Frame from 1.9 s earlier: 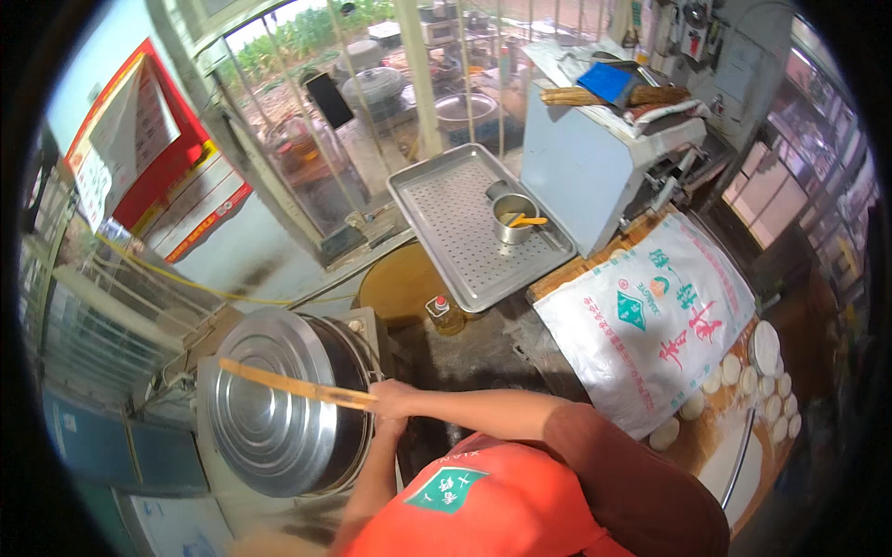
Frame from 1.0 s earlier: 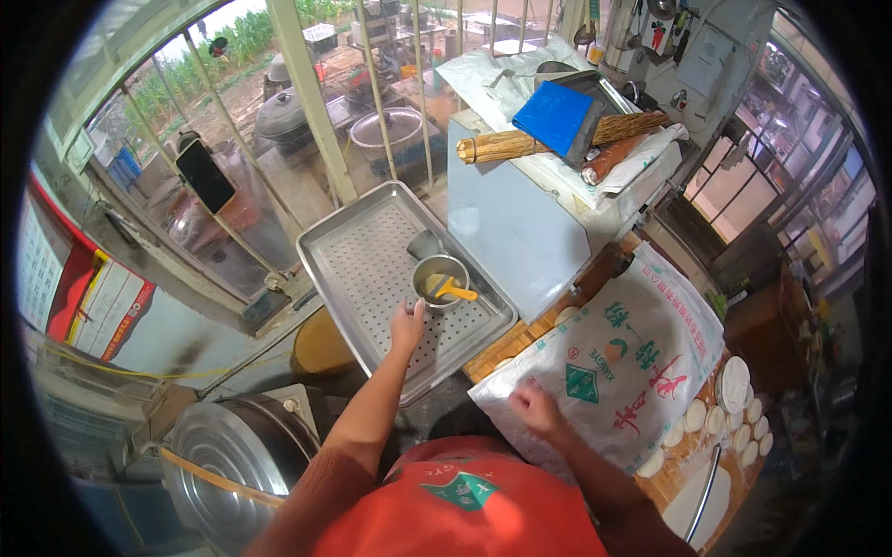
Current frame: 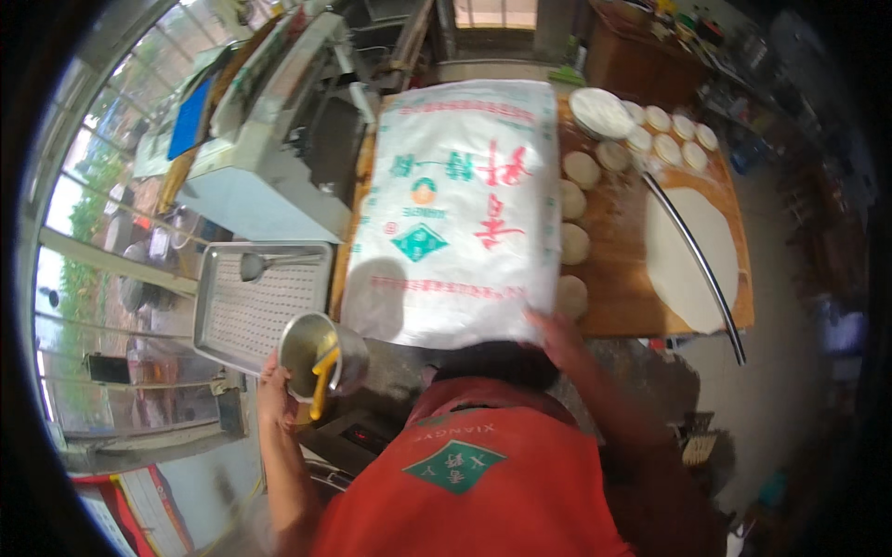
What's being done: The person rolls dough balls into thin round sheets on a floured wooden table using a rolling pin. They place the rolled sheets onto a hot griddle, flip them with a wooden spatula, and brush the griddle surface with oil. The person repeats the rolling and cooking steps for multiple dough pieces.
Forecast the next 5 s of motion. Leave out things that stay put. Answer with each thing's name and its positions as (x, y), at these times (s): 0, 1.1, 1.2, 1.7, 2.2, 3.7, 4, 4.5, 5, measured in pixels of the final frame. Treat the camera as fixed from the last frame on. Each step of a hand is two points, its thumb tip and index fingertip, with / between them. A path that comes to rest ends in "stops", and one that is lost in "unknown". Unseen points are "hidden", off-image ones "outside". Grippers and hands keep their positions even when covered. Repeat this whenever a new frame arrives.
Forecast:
metal oil cup with yellow brush: (319, 355) (445, 299) (446, 286) (416, 322) (463, 322) (244, 340) (250, 386) (253, 355) (241, 272)
white printed flour sack: (454, 212) (458, 172) (457, 173) (462, 166) (439, 181) (428, 206) stops
metal spatula: (272, 262) (272, 262) (272, 262) (272, 262) (272, 262) (279, 260) (264, 274) (217, 291) (217, 291)
left hand: (291, 368)/(292, 340) (415, 316)/(407, 294) (421, 304)/(413, 283) (391, 339)/(383, 316) (440, 336)/(432, 316) (262, 366)/(253, 359) (273, 411)/(261, 403) (271, 381)/(257, 372) (236, 293)/(233, 303)
right hand: (528, 312)/(521, 308) (460, 179)/(454, 187) (460, 181)/(454, 189) (461, 184)/(457, 191) (505, 205)/(496, 205) (320, 270)/(319, 256) (289, 298)/(293, 285) (286, 300)/(286, 296) (283, 166)/(284, 154)

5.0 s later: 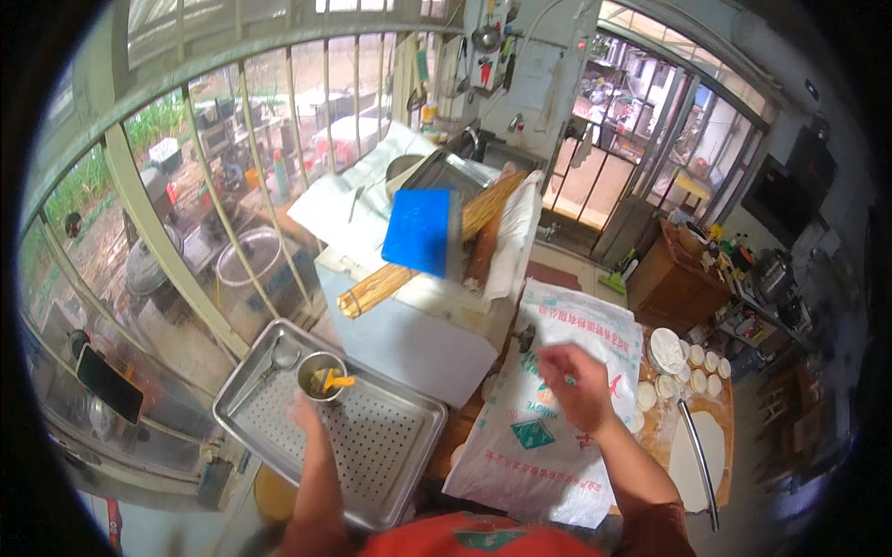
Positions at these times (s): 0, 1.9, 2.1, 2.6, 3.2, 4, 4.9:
long wooden spatula: outside outside outside outside outside outside (396, 460)
blue dough scraper: (422, 233) (332, 452) (302, 439) (280, 399) (281, 408) stops
left hand: (297, 389)/(283, 393) (317, 457)/(311, 456) (283, 433)/(268, 421) (292, 411)/(290, 402) outside outside outside
right hand: (544, 369)/(544, 357) (474, 483)/(466, 473) (494, 483)/(488, 476) (516, 501)/(513, 496) (478, 547)/(474, 543) outside (543, 522)/(551, 498)

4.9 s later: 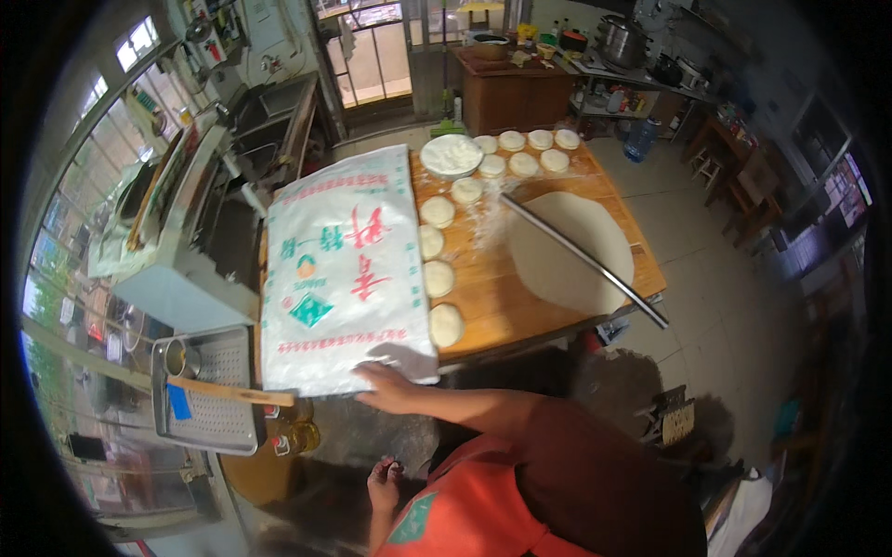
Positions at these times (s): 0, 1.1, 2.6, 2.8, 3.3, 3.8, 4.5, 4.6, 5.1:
steel rolling pin: (585, 259) (588, 228) (608, 256) (623, 248) (619, 241) (570, 278) (597, 249) (594, 247) (648, 317)
raw rolled dough sheet: (570, 252) (570, 252) (570, 252) (570, 252) (570, 252) (570, 252) (601, 216) (591, 219) (610, 258)
left hand: (394, 466)/(394, 459) (517, 241)/(501, 225) (630, 266)/(630, 243) (659, 250)/(658, 230) (629, 230)/(624, 211) (560, 284)/(549, 260) (648, 205)/(623, 208) (664, 228)/(644, 225) (439, 505)/(444, 506)
right hand: (366, 395)/(362, 367) (611, 230)/(618, 213) (644, 361)/(649, 362) (660, 358)/(667, 358) (664, 338)/(668, 338) (621, 369)/(620, 362) (638, 321)/(636, 295) (639, 322)/(636, 296) (544, 337)/(536, 332)

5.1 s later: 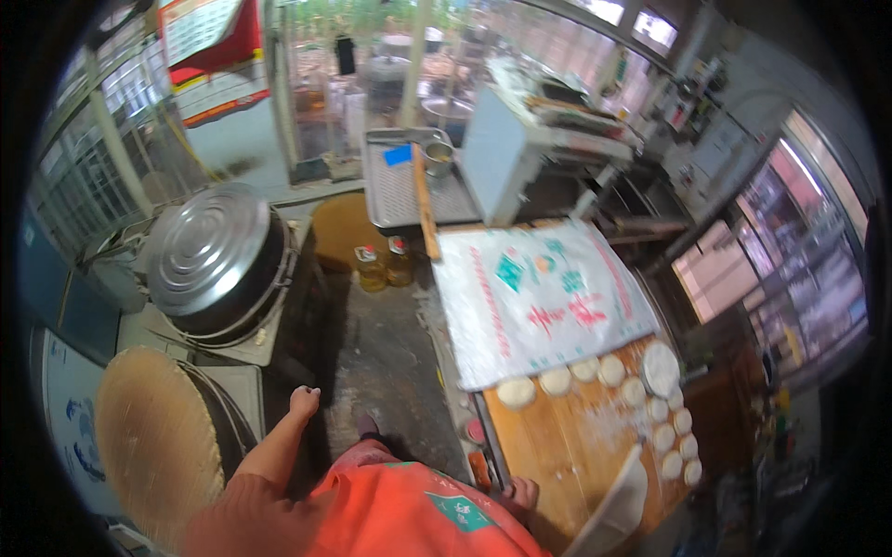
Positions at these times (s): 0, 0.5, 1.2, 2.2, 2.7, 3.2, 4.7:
long wooden spatula: (424, 202) (418, 192) (345, 196) (234, 250) (188, 396) (160, 422) (160, 422)
round metal griddle lid: (212, 253) (212, 253) (201, 244) (124, 184) stops
cooked flatbread: hidden hidden hidden (190, 269) (130, 428) (149, 445) (149, 445)
straw hand broom: hidden (568, 111) (568, 111) hidden hidden hidden (511, 92)
left hand: (324, 392)/(321, 398) (311, 313)/(301, 311) (282, 248)/(270, 264) (323, 383)/(320, 388) (400, 467)/(403, 469) (326, 459)/(336, 462) (317, 398)/(320, 408)
right hand: (507, 487)/(512, 479) (429, 262)/(443, 249) (416, 232)/(422, 240) (272, 248)/(283, 252) (248, 334)/(222, 340) (212, 392)/(197, 389) (490, 105)/(491, 106)

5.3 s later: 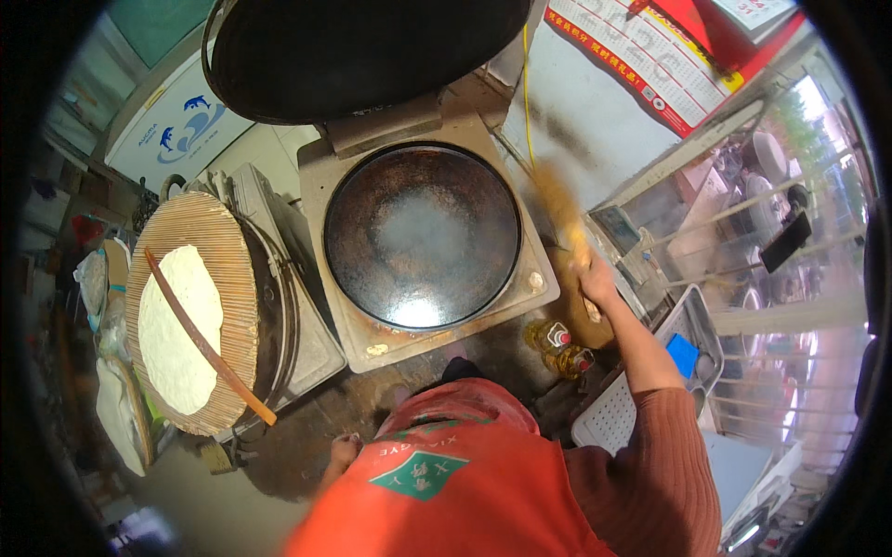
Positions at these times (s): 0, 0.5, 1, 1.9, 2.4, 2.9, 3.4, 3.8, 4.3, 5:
straw hand broom: (569, 230) (480, 290) (449, 279) (467, 202) (466, 191) (471, 246) (367, 287) (342, 328) (350, 328) (352, 359)
metal cleaver: (617, 231) (617, 231) (617, 231) (617, 231) (617, 231) (617, 231) (617, 231) (617, 231) (609, 295) (474, 182)
left hand: (356, 432)/(358, 435) (366, 410)/(371, 412) (365, 439)/(368, 442) (362, 438)/(364, 441) (366, 438)/(369, 440) (369, 381)/(382, 386) (386, 347)/(367, 330) (372, 395)/(358, 383) (386, 388)/(371, 381) (402, 416)/(383, 415)
right hand: (570, 272)/(577, 263) (516, 262)/(516, 251) (490, 275)/(483, 264) (447, 230)/(455, 229) (425, 224)/(443, 220) (465, 319)/(484, 302) (601, 291)/(592, 301) (631, 285)/(615, 293) (587, 320)/(589, 321) (493, 200)/(494, 197)

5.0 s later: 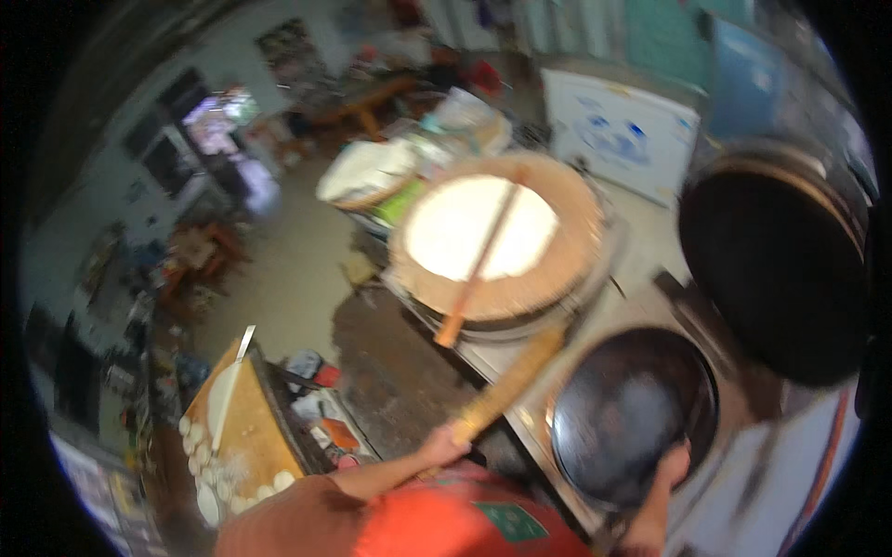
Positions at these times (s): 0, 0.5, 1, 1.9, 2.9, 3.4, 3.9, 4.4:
straw hand broom: (505, 387) (489, 378) stops
metal cleaver: (687, 418) (640, 404) (664, 385) (659, 430) (596, 456) (662, 411) (672, 389) (642, 390)
left hand: (465, 444)/(460, 426) (453, 433)/(452, 418) (455, 431)/(453, 415) (458, 425)/(457, 410) (460, 423)/(461, 409) (459, 425)/(461, 411) (450, 424)/(453, 408) (451, 426)/(454, 412)
right hand: (679, 442)/(681, 442) (643, 435)/(645, 430) (647, 415)/(640, 424) (636, 463)/(640, 462) (609, 466)/(609, 466) (635, 435)/(631, 441) (645, 415)/(646, 417) (623, 418)/(621, 421)

